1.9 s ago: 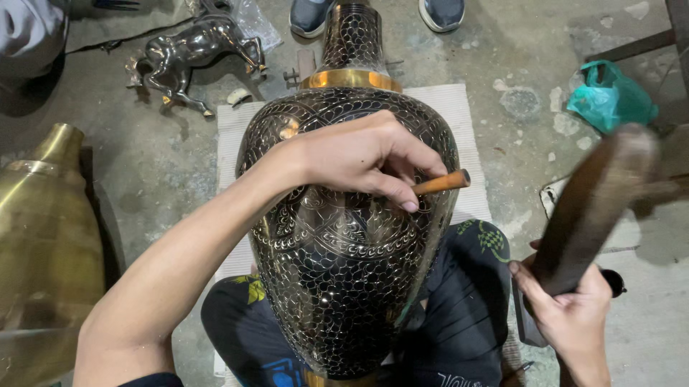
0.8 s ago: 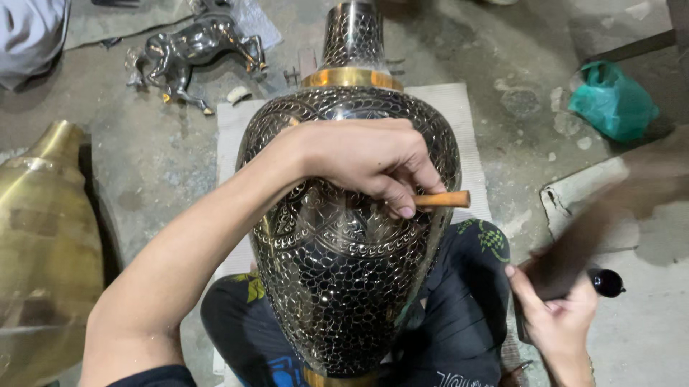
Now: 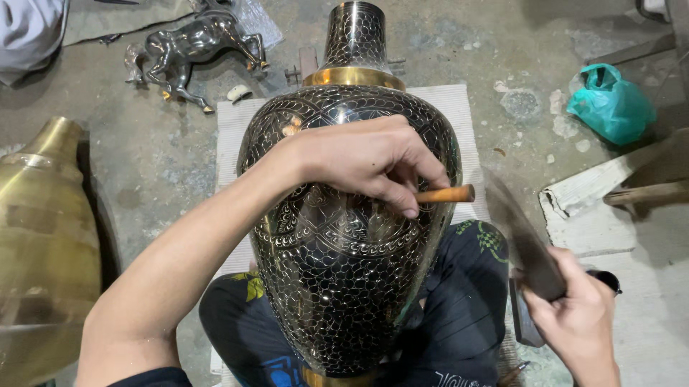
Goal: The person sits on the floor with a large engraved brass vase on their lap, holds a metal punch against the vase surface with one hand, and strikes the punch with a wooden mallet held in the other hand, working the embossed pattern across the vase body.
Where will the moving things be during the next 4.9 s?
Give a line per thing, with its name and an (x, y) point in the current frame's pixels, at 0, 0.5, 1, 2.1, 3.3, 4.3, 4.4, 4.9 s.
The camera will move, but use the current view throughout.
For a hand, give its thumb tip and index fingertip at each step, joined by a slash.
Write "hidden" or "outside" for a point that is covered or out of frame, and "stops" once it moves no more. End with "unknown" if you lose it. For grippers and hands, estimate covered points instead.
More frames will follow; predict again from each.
orange-handled metal punch: (442, 196) (437, 203) (439, 199) (422, 176) (346, 151) (349, 163) (348, 165) (346, 159)
flat dark wooden mallet: (525, 239) (511, 245) (509, 248) (498, 239) (541, 39) (448, 99) (435, 97) (423, 75)
left hand: (416, 215)/(447, 195) (408, 219)/(441, 206) (413, 218)/(435, 211) (402, 201)/(424, 183) (367, 159)/(350, 133) (374, 163)/(359, 163) (374, 163)/(361, 165) (369, 164)/(360, 158)
right hand: (524, 283)/(538, 258) (516, 288)/(525, 257) (506, 296)/(521, 269) (505, 286)/(522, 253) (601, 122)/(577, 46) (549, 61)/(497, 33) (559, 78)/(500, 27) (554, 80)/(520, 23)

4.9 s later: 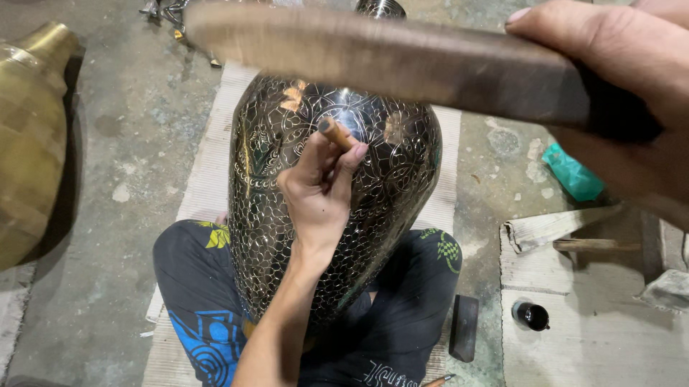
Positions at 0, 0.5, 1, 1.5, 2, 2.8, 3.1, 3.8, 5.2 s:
orange-handled metal punch: (338, 135) (336, 141) (336, 144) (339, 148) (331, 153) (339, 159) (330, 155) (332, 156) (403, 186)
flat dark wooden mallet: (425, 67) (408, 70) (421, 100) (436, 108) (401, 108) (445, 121) (378, 105) (392, 116) (423, 249)
left hand: (358, 146)/(351, 138) (359, 148)/(352, 148) (361, 149)/(351, 149) (359, 150)/(347, 148) (355, 154)/(348, 152) (358, 159)/(348, 149) (357, 158)/(349, 155) (356, 160)/(349, 157) (385, 206)/(421, 178)
right hand: (532, 101)/(515, 40) (533, 111)/(494, 35) (535, 112)/(508, 55) (524, 109)/(488, 52) (531, 130)/(492, 71) (526, 135)/(485, 69) (525, 143)/(483, 70) (537, 132)/(493, 86) (422, 302)/(439, 280)

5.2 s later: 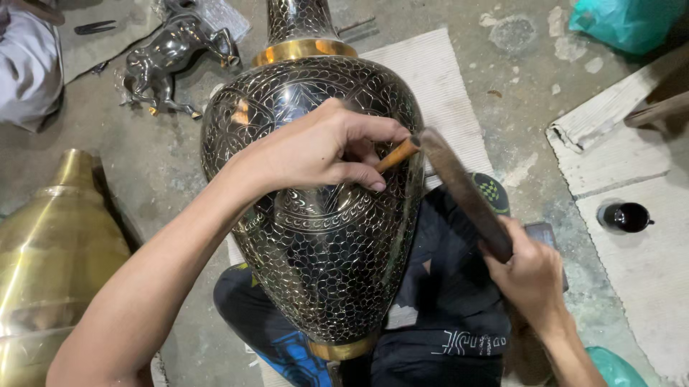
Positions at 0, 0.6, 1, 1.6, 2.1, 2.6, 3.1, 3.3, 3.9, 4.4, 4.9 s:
orange-handled metal punch: (397, 155) (395, 159) (397, 160) (397, 162) (394, 162) (396, 157) (393, 151) (379, 137) (388, 140) (387, 146) (372, 154)
flat dark wooden mallet: (466, 195) (488, 188) (526, 199) (537, 196) (498, 201) (557, 171) (500, 188) (479, 191) (608, 162) (489, 180) (472, 170)
left hand: (387, 184)/(412, 137) (386, 189)/(408, 143) (387, 190)/(411, 144) (383, 191)/(410, 147) (384, 189)/(415, 148) (377, 179)/(410, 140) (384, 175)/(412, 132) (374, 172)/(386, 123) (380, 175)/(397, 130) (382, 178)/(392, 145) (377, 184)/(373, 150)
right hand: (486, 249)/(496, 220) (522, 244)/(533, 214) (519, 250)/(527, 224) (516, 250)/(528, 213) (529, 256)/(534, 221) (528, 251)/(545, 220) (547, 250)/(547, 206) (525, 240)/(528, 197) (566, 189)/(588, 156) (536, 239)/(538, 193) (526, 224)/(518, 182)

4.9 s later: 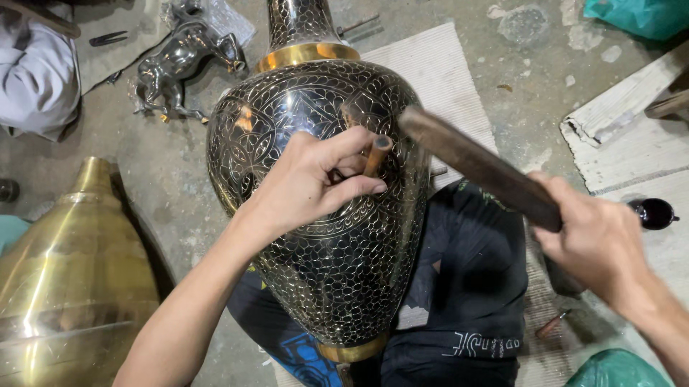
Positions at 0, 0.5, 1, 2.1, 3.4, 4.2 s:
orange-handled metal punch: (376, 157) (376, 155) (376, 158) (381, 154) (366, 146) (369, 153)
flat dark wooden mallet: (482, 168) (544, 125) (513, 160) (552, 168) (511, 129) (499, 156)
left hand: (382, 187)/(377, 153) (379, 184)/(376, 149) (384, 183)/(377, 151) (383, 185)/(383, 150) (373, 174)/(374, 136) (375, 177)/(369, 157)
right hand: (540, 223)/(530, 179) (580, 195)/(579, 147) (588, 207)/(576, 152) (575, 207)/(576, 152) (591, 188)/(589, 145) (596, 201)/(566, 152)

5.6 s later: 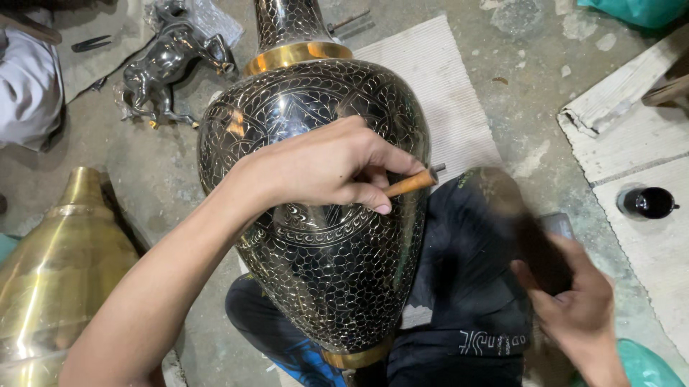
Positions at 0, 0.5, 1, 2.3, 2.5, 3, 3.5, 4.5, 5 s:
orange-handled metal punch: (410, 184) (409, 193) (411, 189) (411, 190) (409, 195) (408, 199) (409, 195) (407, 199) (406, 202)
flat dark wooden mallet: (527, 236) (564, 236) (553, 226) (557, 235) (504, 231) (543, 245) (566, 230) (571, 218) (534, 259)
left hand: (391, 212)/(428, 169) (397, 214)/(434, 185) (394, 217)/(423, 181) (393, 221)/(412, 187) (385, 224)/(400, 197) (393, 225)/(420, 193) (390, 226)/(412, 189) (385, 229)/(399, 198) (382, 229)/(405, 200)
right hand: (517, 277)/(531, 241) (515, 280)/(536, 253) (522, 283)/(542, 261) (527, 280)/(547, 258) (531, 286)/(538, 246) (530, 290)/(539, 253) (526, 287)/(546, 269) (529, 288)/(551, 255) (531, 287)/(542, 259)

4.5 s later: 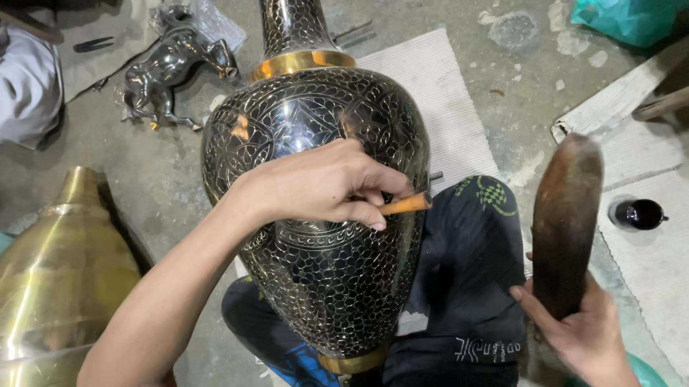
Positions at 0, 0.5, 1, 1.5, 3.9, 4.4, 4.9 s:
flat dark wooden mallet: (564, 228) (528, 268) (501, 256) (495, 247) (469, 272) (467, 277) (474, 291)
right hand: (523, 296)/(545, 264) (526, 295)/(536, 267) (528, 296)/(552, 263) (518, 308)/(522, 259) (457, 276)/(474, 245) (448, 278)/(473, 243) (434, 174)/(443, 150)

